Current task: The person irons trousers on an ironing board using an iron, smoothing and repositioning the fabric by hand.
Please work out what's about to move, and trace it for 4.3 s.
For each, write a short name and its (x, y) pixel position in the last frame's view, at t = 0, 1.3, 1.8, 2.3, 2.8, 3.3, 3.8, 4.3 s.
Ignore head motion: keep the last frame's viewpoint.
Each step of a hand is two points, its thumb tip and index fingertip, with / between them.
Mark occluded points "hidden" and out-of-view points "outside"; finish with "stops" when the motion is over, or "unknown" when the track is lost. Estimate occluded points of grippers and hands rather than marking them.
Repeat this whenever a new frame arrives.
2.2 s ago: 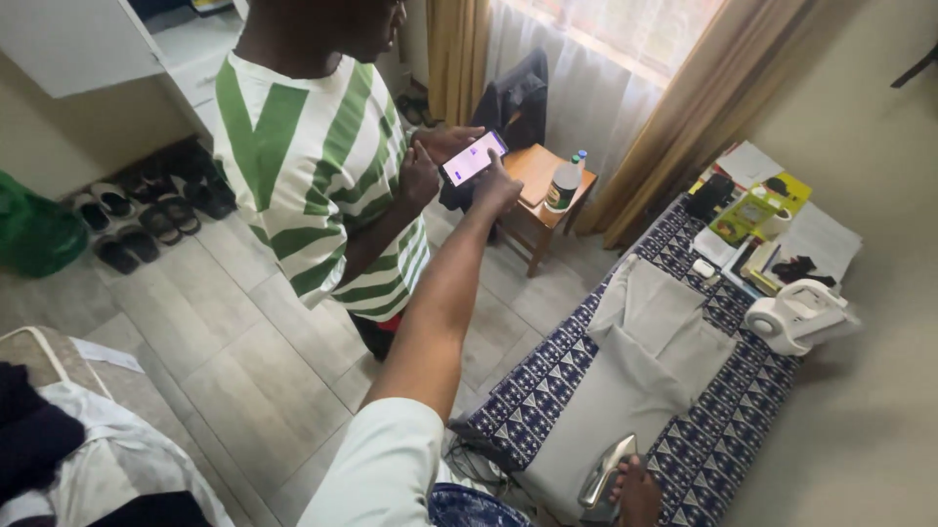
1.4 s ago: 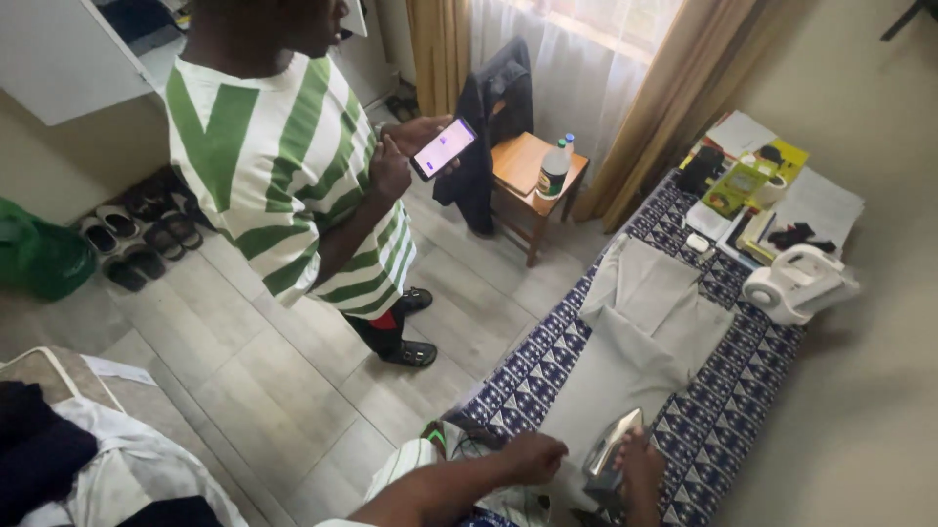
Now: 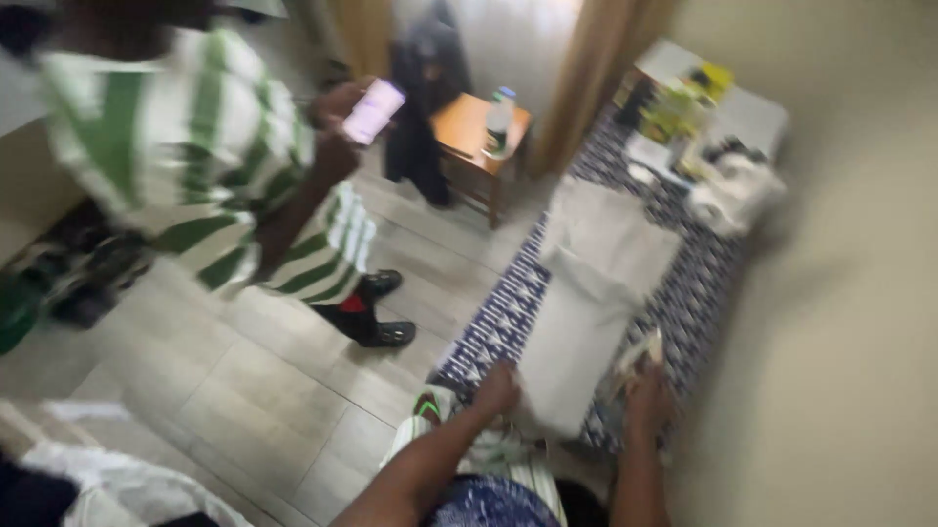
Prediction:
light grey trousers: (589, 300) (586, 291) (583, 295) (577, 297) (575, 293) (585, 288) (595, 277) (592, 272)
silver and grey clothes iron: (638, 372) (651, 383) (651, 383) (651, 383) (651, 383) (653, 378) (576, 373) (552, 341)
left hand: (513, 387)/(513, 372) (507, 379)/(505, 378) (501, 386)/(505, 386) (494, 401)/(499, 403) (493, 397)/(496, 394) (528, 415)/(530, 396) (511, 402)/(520, 385) (511, 370)/(514, 363)
right hand: (646, 368)/(638, 380) (577, 413)/(586, 414) (569, 418)/(576, 418) (559, 439)/(565, 440) (556, 433)/(561, 435) (632, 391)/(666, 401) (591, 359)/(587, 369) (559, 314)/(555, 330)

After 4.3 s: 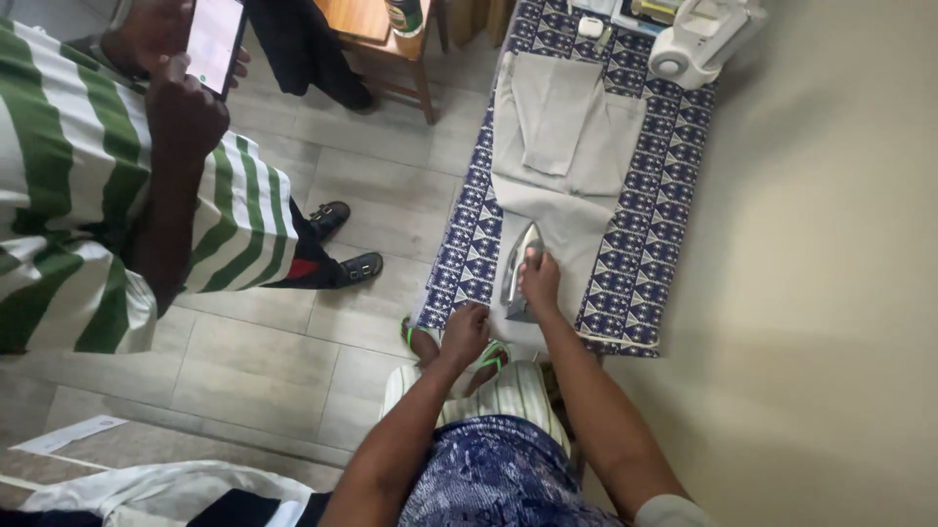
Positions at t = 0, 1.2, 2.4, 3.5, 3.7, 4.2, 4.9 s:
silver and grey clothes iron: (523, 271) (517, 262) (515, 338) (555, 295) (561, 280) (570, 285) (578, 283)
left hand: (487, 321)/(488, 314) (483, 321)/(487, 312) (480, 317)/(483, 312) (512, 311)/(516, 302) (534, 299)/(541, 280) (537, 276)/(539, 240) (531, 314)/(528, 277)
right hand: (527, 250)/(524, 266) (515, 235)/(515, 250) (514, 332)/(520, 334) (563, 275)/(558, 288) (571, 263)/(567, 275) (578, 268)/(572, 279) (593, 256)/(584, 271)

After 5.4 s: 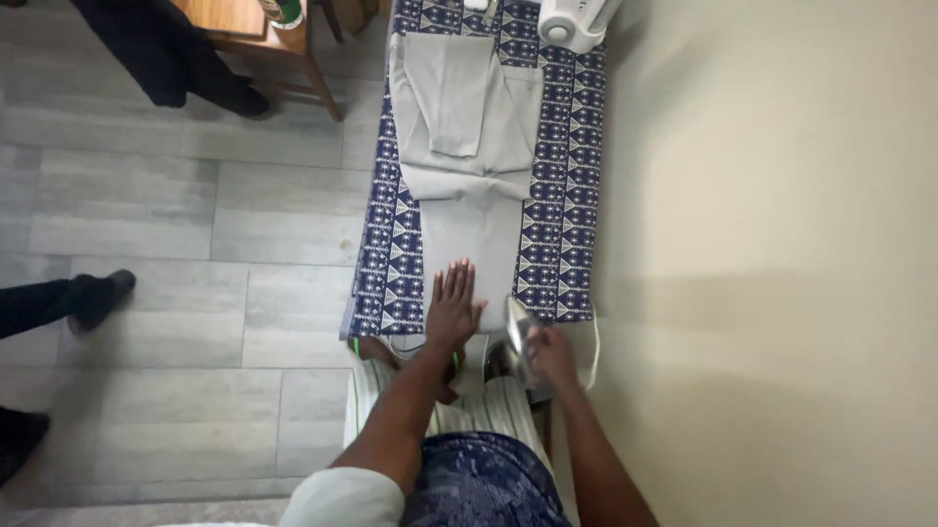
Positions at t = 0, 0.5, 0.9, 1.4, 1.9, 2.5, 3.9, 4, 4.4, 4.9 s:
light grey trousers: (467, 179) (478, 195) (477, 194) (473, 197) (473, 207) (466, 199) (476, 182) (470, 179) (483, 176) (479, 178)
silver and grey clothes iron: (523, 343) (580, 243) (577, 252) (573, 250) (573, 250) (573, 250) (477, 266) (468, 283) (454, 248) (450, 248)
left hand: (483, 298)/(468, 263) (443, 300)/(429, 281) (438, 305)/(434, 302) (436, 309)/(429, 316) (427, 328)/(424, 326) (426, 335)/(419, 335) (462, 352)/(457, 351) (451, 345)/(444, 350) (435, 323)/(430, 325) (428, 247)/(424, 253)
right hand: (531, 325)/(531, 337) (590, 248)/(583, 249) (569, 279)/(578, 277) (495, 335)/(499, 328) (496, 341)/(496, 338) (490, 342)/(497, 340) (485, 245)/(483, 258) (471, 263)/(465, 270) (450, 226)/(450, 239) (450, 224)/(452, 243)

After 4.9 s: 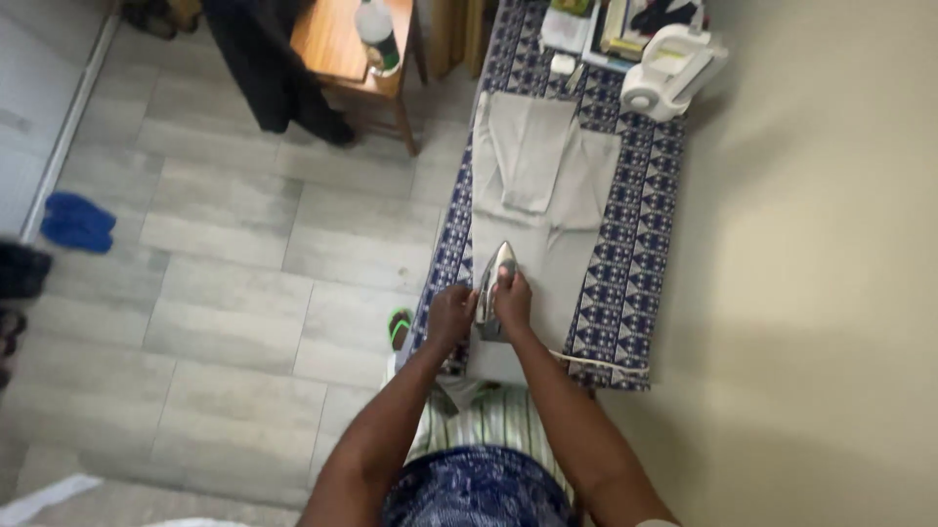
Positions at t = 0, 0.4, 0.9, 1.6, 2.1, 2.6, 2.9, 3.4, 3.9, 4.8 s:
light grey trousers: (536, 231) (522, 218) (520, 201) (525, 209) (529, 206) (523, 203) (521, 197) (522, 187) (520, 200) (520, 205)
silver and grey clothes iron: (497, 290) (489, 327) (499, 262) (474, 193) (468, 173) (465, 154) (467, 152) (473, 161) (479, 199) (502, 253)
left hand: (478, 291)/(472, 296) (477, 206)/(488, 188) (495, 178)/(493, 173) (478, 113)/(487, 104) (470, 107)/(476, 102) (472, 110)/(470, 106) (470, 113)/(471, 114) (462, 119)/(468, 114) (462, 155)/(477, 137) (484, 206)/(486, 178)
right hand: (500, 269)/(500, 285) (490, 318)/(485, 326) (505, 250)/(502, 258) (473, 165)/(477, 180) (467, 144)/(472, 165) (464, 124)/(470, 143) (465, 122)/(472, 143) (472, 130)/(477, 148) (484, 181)/(490, 190) (503, 235)/(508, 235)

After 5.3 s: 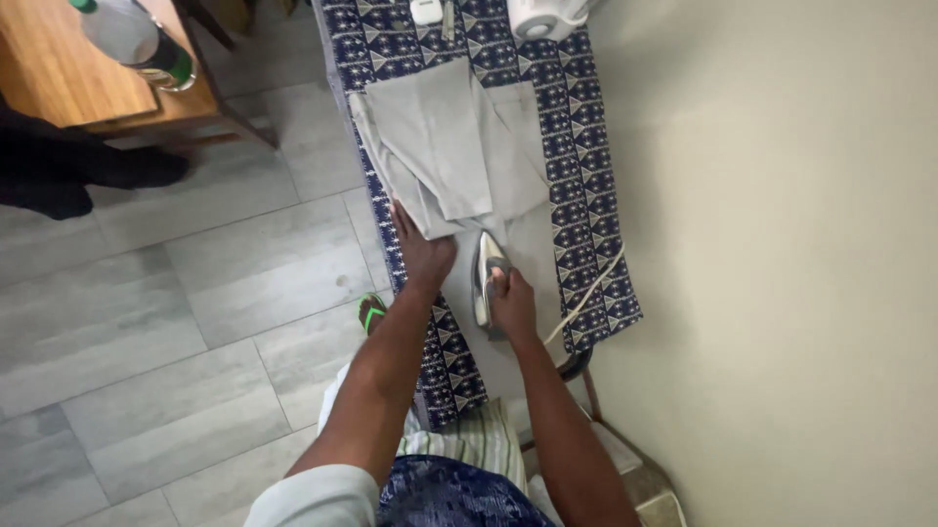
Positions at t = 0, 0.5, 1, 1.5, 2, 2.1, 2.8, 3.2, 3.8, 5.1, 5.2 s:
light grey trousers: (476, 222) (476, 222) (476, 222) (476, 222) (476, 222) (476, 222) (476, 222) (476, 222) (476, 222) (485, 235) (488, 243)
silver and grey clothes iron: (491, 283) (499, 283) (486, 289) (495, 332) (520, 314) (522, 285) (532, 269) (551, 235) (541, 271) (538, 270) (543, 244)
left hand: (447, 228)/(432, 195) (448, 229)/(437, 197) (435, 233)/(423, 204) (438, 238)/(436, 227) (500, 294)/(497, 258) (500, 292)/(485, 249) (496, 286)/(498, 278) (487, 262)/(497, 274) (483, 273)/(487, 276) (504, 176)/(500, 165) (493, 183)/(489, 172)
right hand: (496, 270)/(500, 280) (509, 271)/(503, 286) (483, 279)/(485, 274) (498, 333)/(507, 338) (530, 308)/(523, 311) (534, 283)/(528, 285) (540, 253)/(542, 259) (557, 195)/(550, 216) (538, 253)/(540, 261) (543, 255)/(542, 274) (548, 225)/(541, 246)

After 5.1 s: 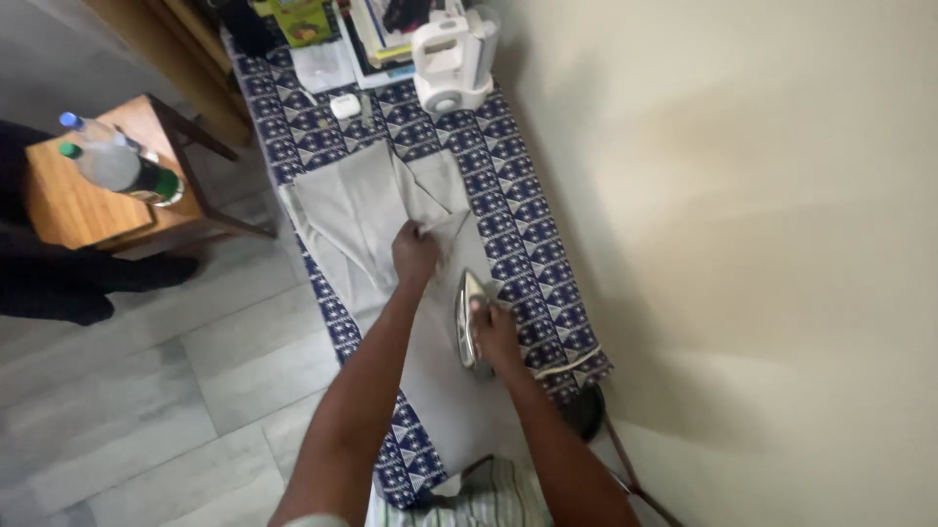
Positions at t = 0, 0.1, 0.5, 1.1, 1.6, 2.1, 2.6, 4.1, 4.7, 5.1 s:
light grey trousers: (418, 293) (420, 300) (415, 293) (417, 291) (411, 294) (408, 295) (412, 293) (414, 295) (424, 352) (429, 385)
silver and grey clothes iron: (472, 321) (470, 294) (459, 247) (460, 199) (458, 267) (463, 291) (466, 222) (511, 415) (558, 294) (553, 315)
left hand: (426, 235)/(424, 226) (416, 243)/(414, 233) (411, 256)/(411, 255) (410, 261)/(412, 259) (409, 261)/(412, 257) (413, 260)/(415, 258) (408, 264)/(412, 260) (412, 281)/(398, 248) (385, 308)/(389, 291) (458, 408)/(451, 389)
right hand: (472, 305)/(478, 324) (470, 275)/(470, 296) (455, 227)/(458, 243) (448, 159)/(454, 182) (457, 237)/(455, 260) (462, 273)/(470, 288) (456, 190)/(466, 209) (509, 410)/(516, 422) (565, 300)/(557, 307) (547, 334)/(554, 321)

